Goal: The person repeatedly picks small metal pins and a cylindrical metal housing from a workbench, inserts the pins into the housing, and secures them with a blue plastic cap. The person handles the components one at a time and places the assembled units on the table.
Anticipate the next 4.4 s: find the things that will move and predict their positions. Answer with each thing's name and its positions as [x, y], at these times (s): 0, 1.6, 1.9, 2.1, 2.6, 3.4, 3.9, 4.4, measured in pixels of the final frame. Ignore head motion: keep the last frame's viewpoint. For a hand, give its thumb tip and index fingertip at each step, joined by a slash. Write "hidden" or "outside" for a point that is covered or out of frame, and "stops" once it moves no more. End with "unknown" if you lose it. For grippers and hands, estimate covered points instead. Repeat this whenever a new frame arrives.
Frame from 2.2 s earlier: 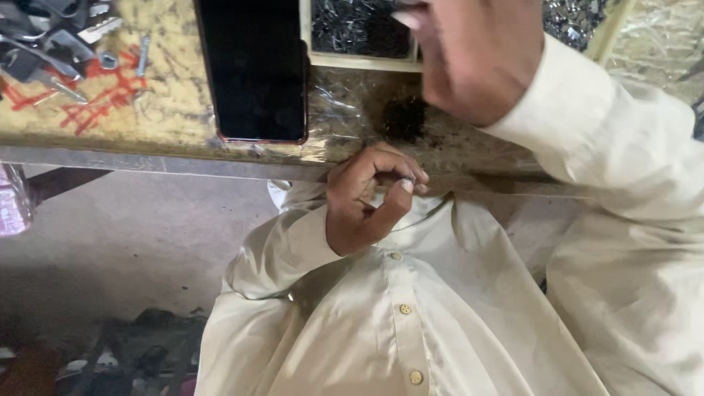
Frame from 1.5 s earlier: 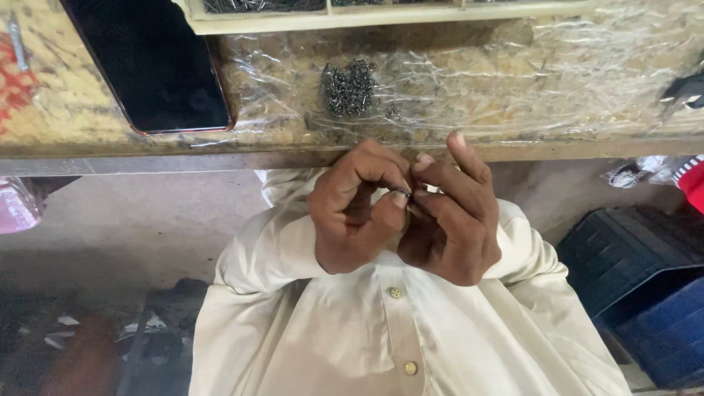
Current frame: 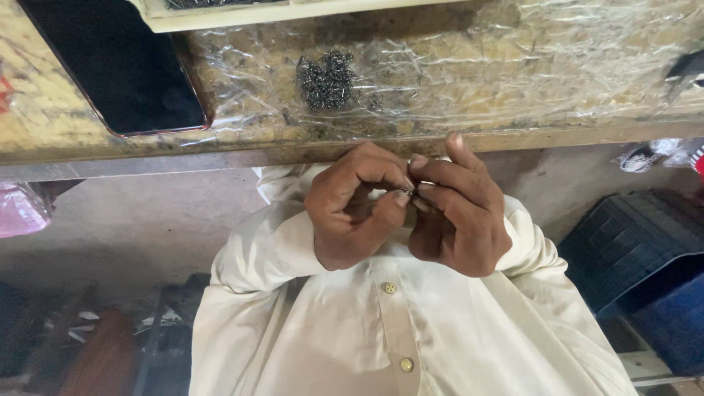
small metal lock plug: [407, 191] [385, 162] [375, 165] [365, 201] [389, 194] hidden hidden hidden
cylindrical metal housing: hidden hidden outside [399, 185] [410, 190] hidden hidden hidden
left hand: [401, 197]/[400, 184] [380, 160]/[382, 149] [370, 167]/[374, 155] [362, 200]/[364, 194] [382, 197]/[379, 194] [425, 221]/[415, 179] [393, 168]/[396, 161] [394, 179]/[395, 172]

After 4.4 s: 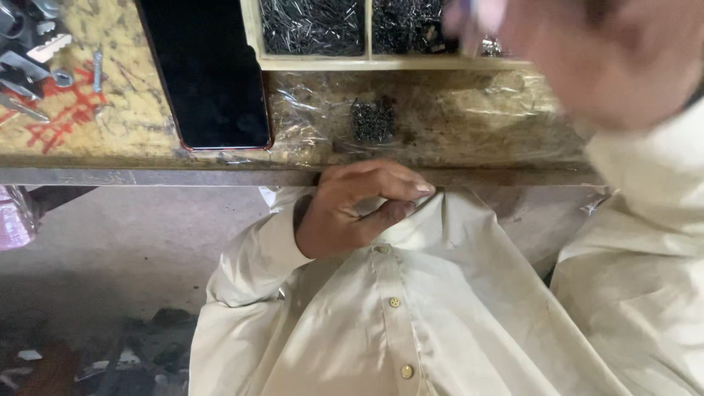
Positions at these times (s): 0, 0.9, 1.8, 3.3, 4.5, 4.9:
blue plastic cap: [466, 13] [405, 215] [409, 215] hidden hidden hidden
small metal lock plug: hidden hidden hidden hidden [422, 250] [396, 228]
left hand: [412, 206]/[416, 200] [382, 217]/[393, 187] [407, 220]/[414, 202] [406, 210]/[401, 173] [416, 255]/[419, 241] [401, 232]/[393, 225]
right hand: [490, 42]/[481, 21] [407, 228]/[422, 211] unknown

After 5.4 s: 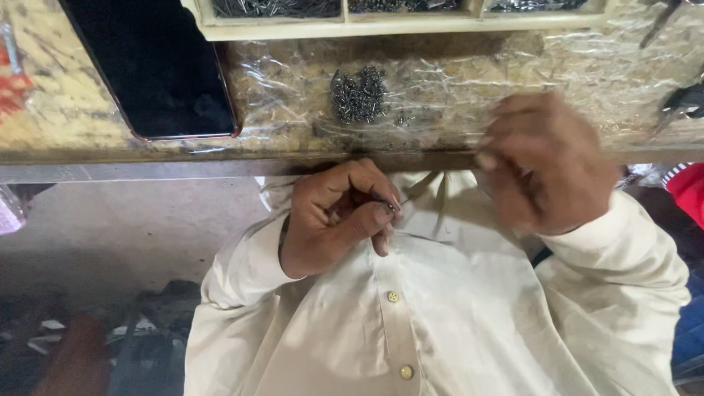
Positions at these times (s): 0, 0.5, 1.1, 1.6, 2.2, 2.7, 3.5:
small metal lock plug: [389, 206] [375, 197] [393, 211] [413, 201] [418, 206] [414, 208] [391, 157]
left hand: [380, 209]/[388, 207] [370, 203]/[375, 193] [381, 209]/[384, 202] [405, 207]/[401, 196] [408, 212]/[407, 202] [399, 213]/[399, 202] [392, 166]/[394, 154]
right hand: [506, 134]/[506, 132] [453, 136]/[459, 130] [451, 198]/[453, 186] [435, 201]/[432, 195] [440, 191]/[432, 189] [415, 194]/[420, 194] outside

